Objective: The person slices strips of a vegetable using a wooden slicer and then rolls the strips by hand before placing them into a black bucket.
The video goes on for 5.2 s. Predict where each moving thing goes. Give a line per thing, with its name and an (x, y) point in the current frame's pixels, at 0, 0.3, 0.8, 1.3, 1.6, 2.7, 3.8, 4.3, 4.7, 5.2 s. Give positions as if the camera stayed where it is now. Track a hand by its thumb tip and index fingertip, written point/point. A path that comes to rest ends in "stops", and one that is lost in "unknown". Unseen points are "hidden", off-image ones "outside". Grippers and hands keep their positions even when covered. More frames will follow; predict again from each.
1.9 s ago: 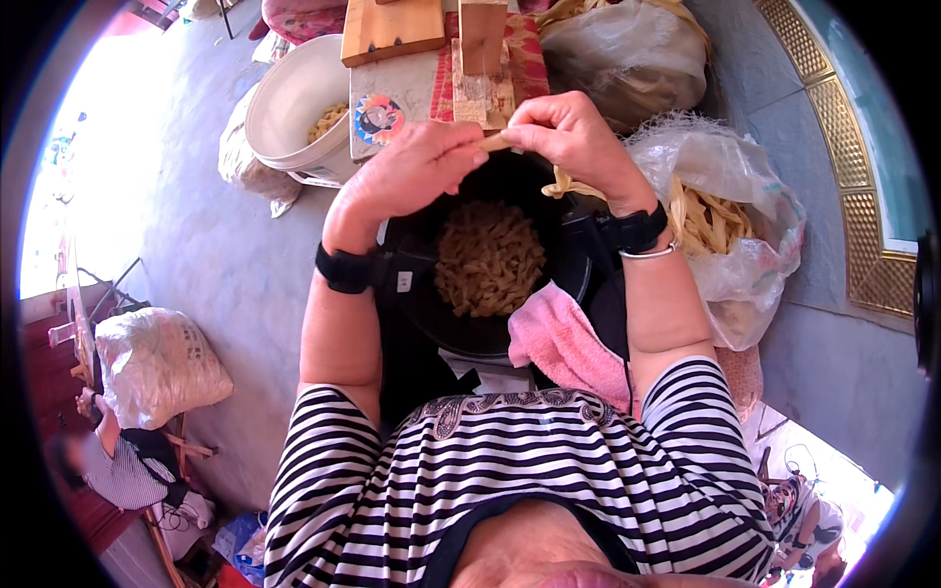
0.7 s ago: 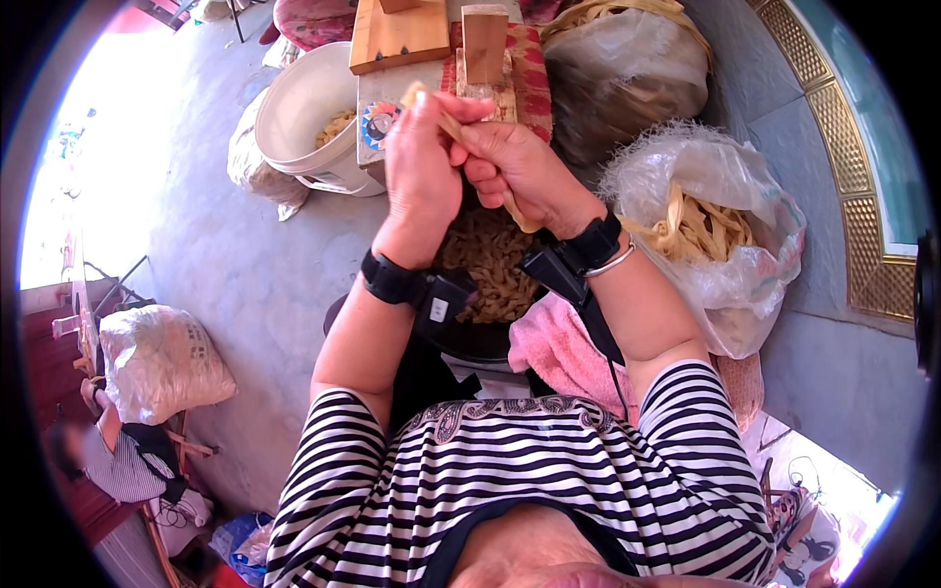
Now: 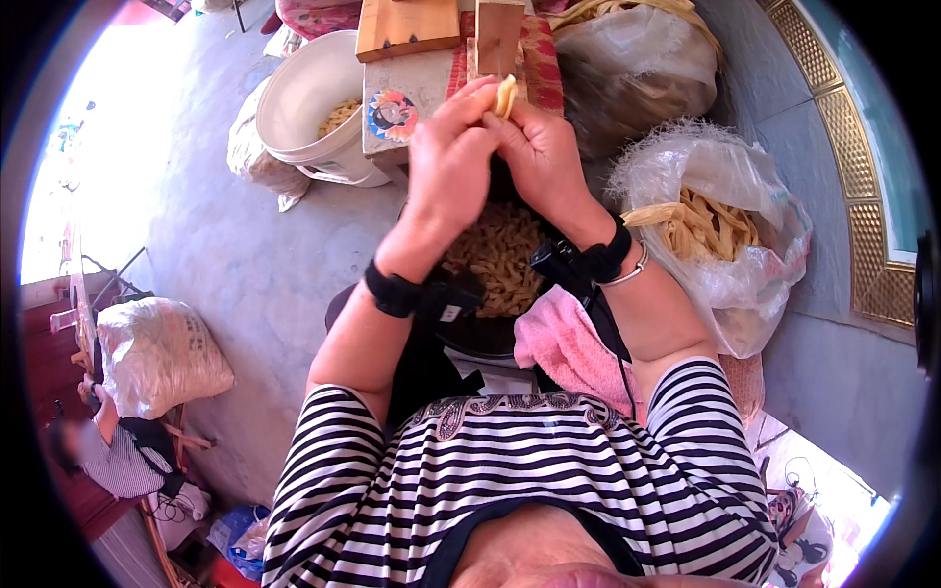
pale yellow vegetable strip: (506, 98) (514, 156) (501, 132) (503, 128) (497, 132) (504, 94) (547, 96) (532, 128) (525, 113) (488, 123)
left hand: (485, 119)/(501, 101) (472, 131)/(485, 128) (473, 123)/(470, 121) (470, 110)/(469, 133) (450, 119)/(446, 140) (475, 113)/(454, 118) (525, 122)/(534, 114) (506, 131)/(505, 123) (493, 124)/(484, 128) (491, 136)/(468, 157)
right hand: (489, 120)/(488, 122) (504, 127)/(510, 156) (516, 123)/(498, 126) (521, 108)/(505, 120) (539, 133)/(535, 147) (522, 83)/(537, 92) (539, 107)/(528, 110) (527, 122)/(527, 135) (534, 108)/(518, 107) (502, 109)/(489, 127)

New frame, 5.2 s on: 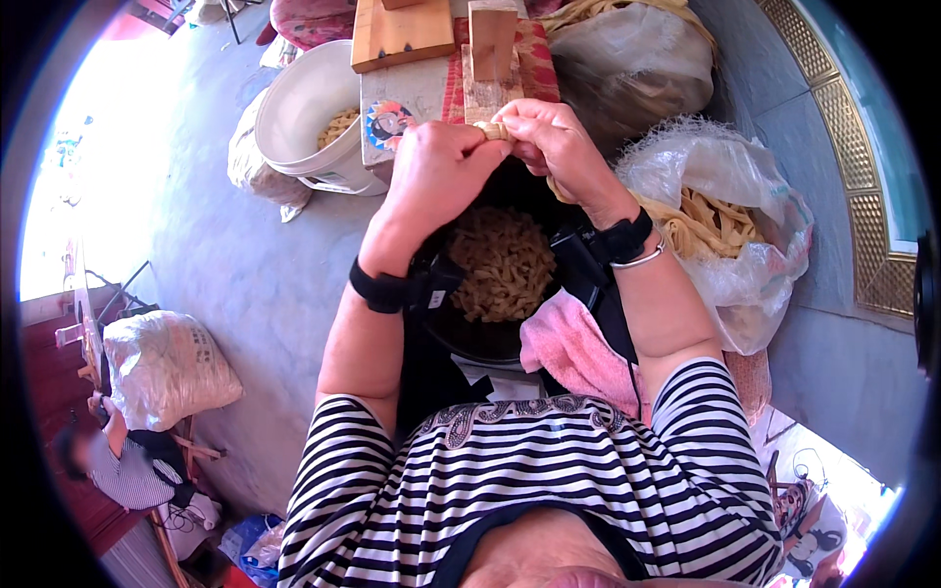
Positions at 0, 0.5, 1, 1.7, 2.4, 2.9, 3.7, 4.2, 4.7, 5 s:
pale yellow vegetable strip: (496, 132) (505, 139) (510, 100) (523, 103) (570, 222) (581, 229) (513, 125) (539, 126) (527, 97) (524, 99)
left hand: (499, 145)/(477, 166) (475, 127)/(465, 151) (487, 107)/(474, 105) (513, 102)/(541, 123) (531, 111)/(545, 106) (533, 146)/(524, 141) (510, 142)/(499, 141) (480, 124)/(477, 139) (500, 106)/(491, 101) (487, 101)/(477, 100)
right hand: (509, 119)/(496, 135) (529, 131)/(530, 141) (529, 101)/(533, 104) (533, 107)/(519, 121) (547, 120)/(543, 93) (561, 119)/(552, 136) (534, 114)/(518, 119) (580, 118)/(576, 129) (546, 95)/(549, 101) (534, 87)/(539, 91)

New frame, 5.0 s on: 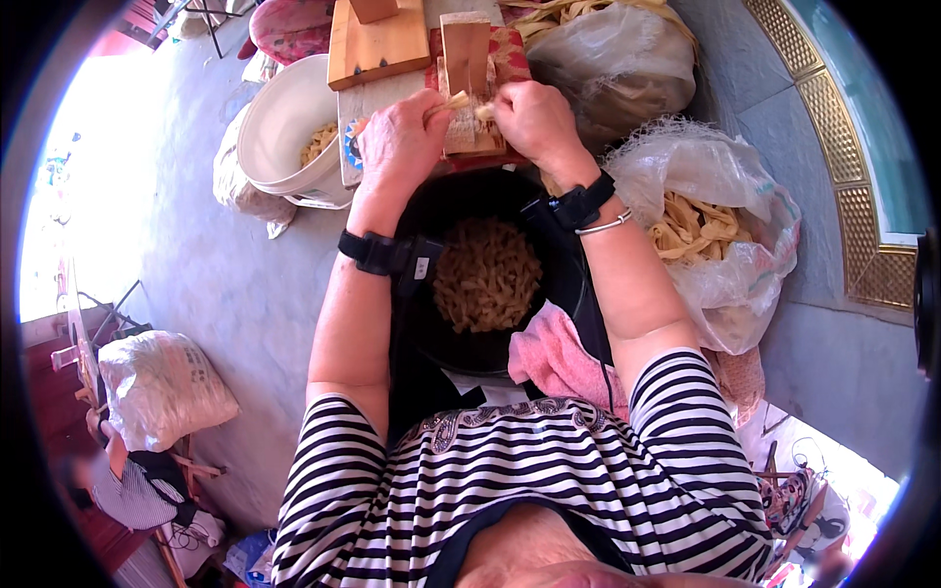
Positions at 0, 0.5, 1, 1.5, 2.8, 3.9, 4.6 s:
pale yellow vegetable strip: (487, 112) (481, 163) (521, 128) (554, 259) (530, 152) (485, 147) (490, 151)
left hand: (449, 117)/(440, 117) (411, 107)/(450, 113) (513, 145)/(522, 132) (509, 174)/(509, 164) (455, 152)/(450, 170) (488, 154)/(482, 147) (477, 149)/(484, 118)
right hand: (495, 99)/(501, 102) (489, 148)/(483, 169) (518, 144)/(511, 129) (536, 145)/(536, 166) (541, 143)/(540, 156) (493, 126)/(488, 148) (475, 157)/(468, 157)

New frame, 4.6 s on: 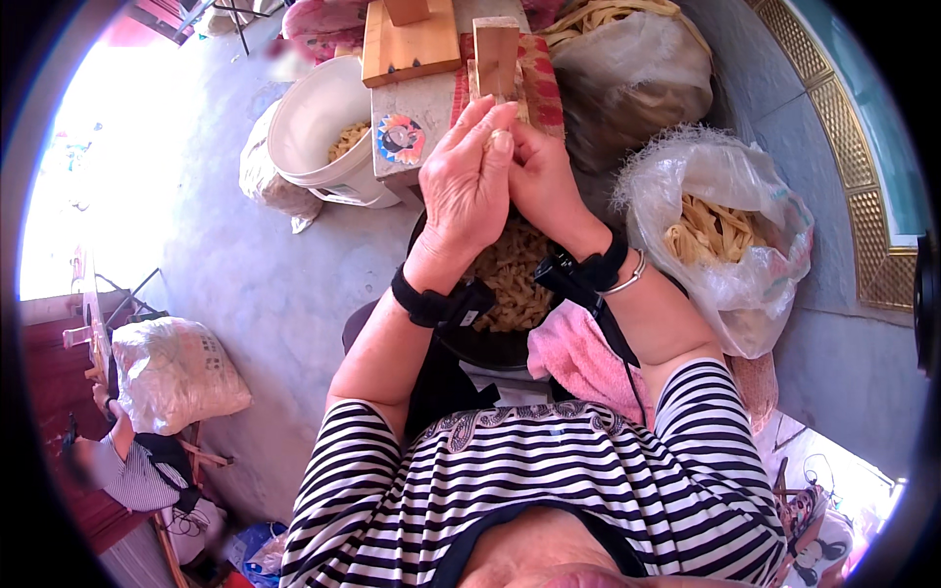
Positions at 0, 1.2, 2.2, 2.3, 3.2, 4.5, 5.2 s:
pale yellow vegetable strip: (500, 137) (498, 142) (512, 163) (512, 157) (525, 229) (496, 158) (499, 140)
left hand: (487, 134)/(493, 105) (485, 153)/(483, 148) (503, 173)/(494, 166) (495, 165)/(486, 159) (496, 135)/(497, 130) (469, 144)/(475, 142) (509, 156)/(493, 171)
right hand: (485, 142)/(479, 144) (507, 134)/(500, 138) (519, 154)/(524, 159) (524, 148)/(532, 156) (495, 124)/(493, 154) (487, 156)/(492, 162) (508, 127)/(501, 138)

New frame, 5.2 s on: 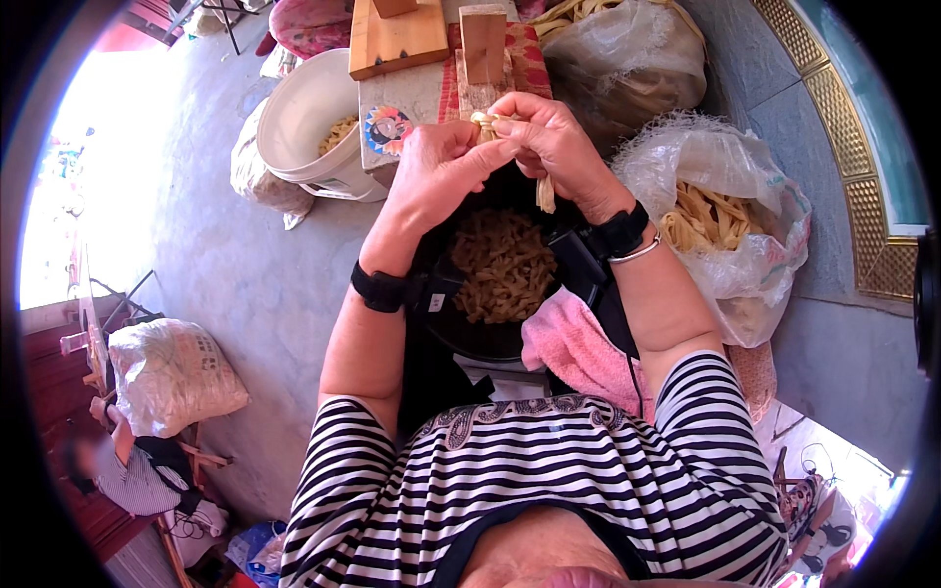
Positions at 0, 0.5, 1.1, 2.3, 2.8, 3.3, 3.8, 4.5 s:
pale yellow vegetable strip: (490, 126) (501, 127) (506, 115) (481, 112) (333, 171) hidden hidden hidden
left hand: (500, 142)/(484, 159) (440, 127)/(434, 162) (479, 128)/(473, 127) (497, 146)/(488, 146) (324, 158)/(329, 165) (411, 141)/(419, 146) (386, 160)/(396, 154) (346, 134)/(360, 132)
right hand: (499, 113)/(491, 125) (542, 120)/(538, 130) (522, 112)/(526, 122) (493, 104)/(468, 109) (503, 153)/(494, 169) (537, 209)/(533, 218) (711, 190)/(708, 187) unknown

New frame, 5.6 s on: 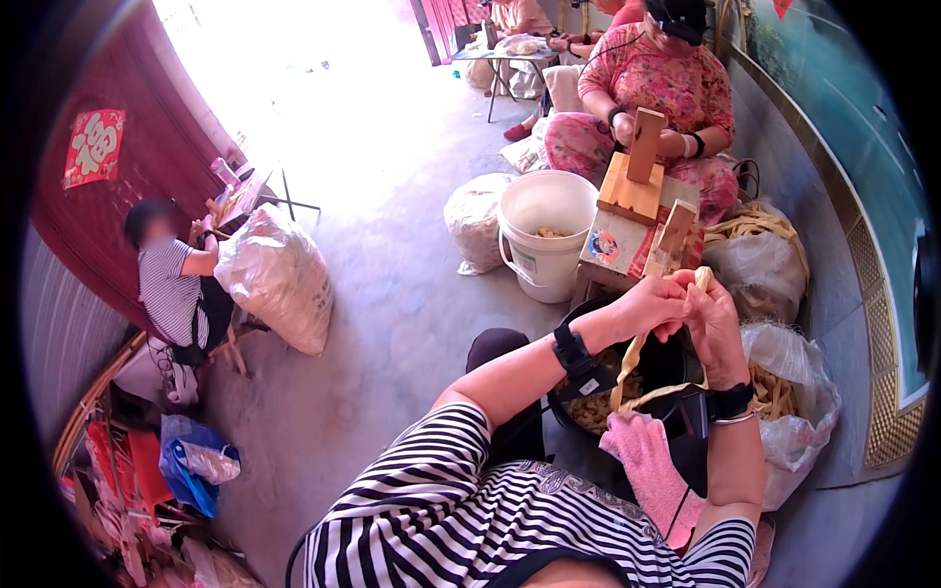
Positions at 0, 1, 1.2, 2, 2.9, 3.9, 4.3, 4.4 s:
long pale yellow vegetable strip: (635, 353) (664, 296) (647, 307) (721, 362) (665, 330) (685, 321) (687, 335) (687, 332)
left hand: (693, 305)/(686, 321) (645, 254)/(664, 265) (659, 269)/(676, 280) (666, 279)/(674, 278) (651, 293)/(651, 290) (653, 279)/(642, 290) (659, 297)/(651, 297) (663, 283)/(659, 282)
right hand: (696, 283)/(684, 277) (652, 295)/(625, 321) (655, 292)/(627, 327) (655, 294)/(656, 290) (671, 304)/(666, 300) (688, 294)/(684, 300) (679, 294)/(681, 304) (679, 290)/(681, 297)

